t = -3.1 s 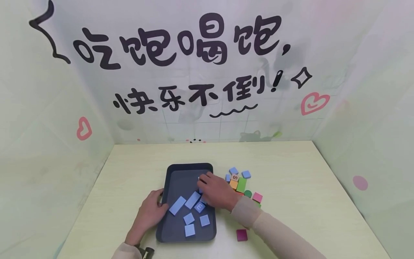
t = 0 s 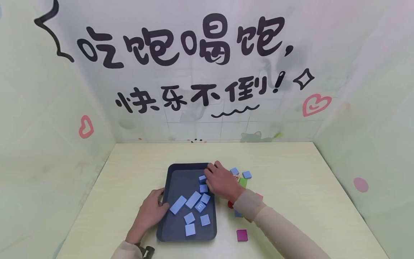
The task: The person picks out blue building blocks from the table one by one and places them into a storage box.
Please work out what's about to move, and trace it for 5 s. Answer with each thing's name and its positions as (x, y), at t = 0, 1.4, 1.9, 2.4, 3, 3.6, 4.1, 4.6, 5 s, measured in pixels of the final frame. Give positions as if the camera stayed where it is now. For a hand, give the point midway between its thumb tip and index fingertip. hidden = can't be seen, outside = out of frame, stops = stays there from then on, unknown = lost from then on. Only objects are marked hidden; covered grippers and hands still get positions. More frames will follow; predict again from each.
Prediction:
right hand: (201, 177) (178, 193) (180, 190) (188, 181) (218, 173) (238, 175) stops

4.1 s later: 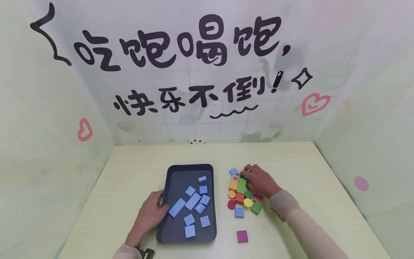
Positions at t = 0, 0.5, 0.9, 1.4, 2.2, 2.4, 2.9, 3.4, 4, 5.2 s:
small blue square block: (245, 176) (245, 175) (246, 174) hidden hidden hidden hidden hidden (181, 213) (181, 213)
right hand: (237, 179) (237, 178) (239, 177) (228, 174) (189, 194) (181, 202) (173, 218) (171, 217) (185, 197) (221, 173)

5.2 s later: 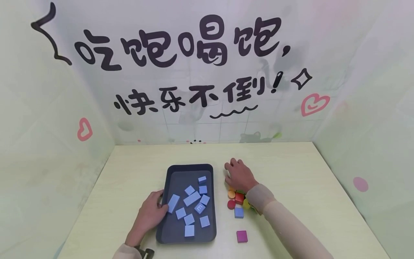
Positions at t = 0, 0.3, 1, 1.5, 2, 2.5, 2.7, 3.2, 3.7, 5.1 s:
right hand: (221, 172) (222, 174) (220, 171) (207, 172) (187, 183) (171, 212) (165, 227) (165, 236) (166, 235) (228, 213)

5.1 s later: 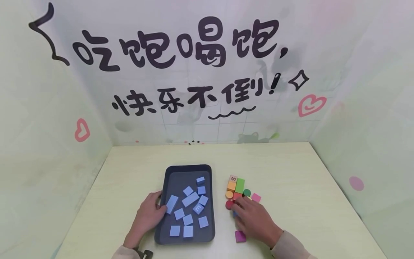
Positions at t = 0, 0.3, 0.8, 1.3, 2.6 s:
blue cube block: (235, 214) (235, 214) (236, 211) (219, 206) hidden
right hand: (226, 213) (226, 214) (225, 210) (210, 205) (190, 235)

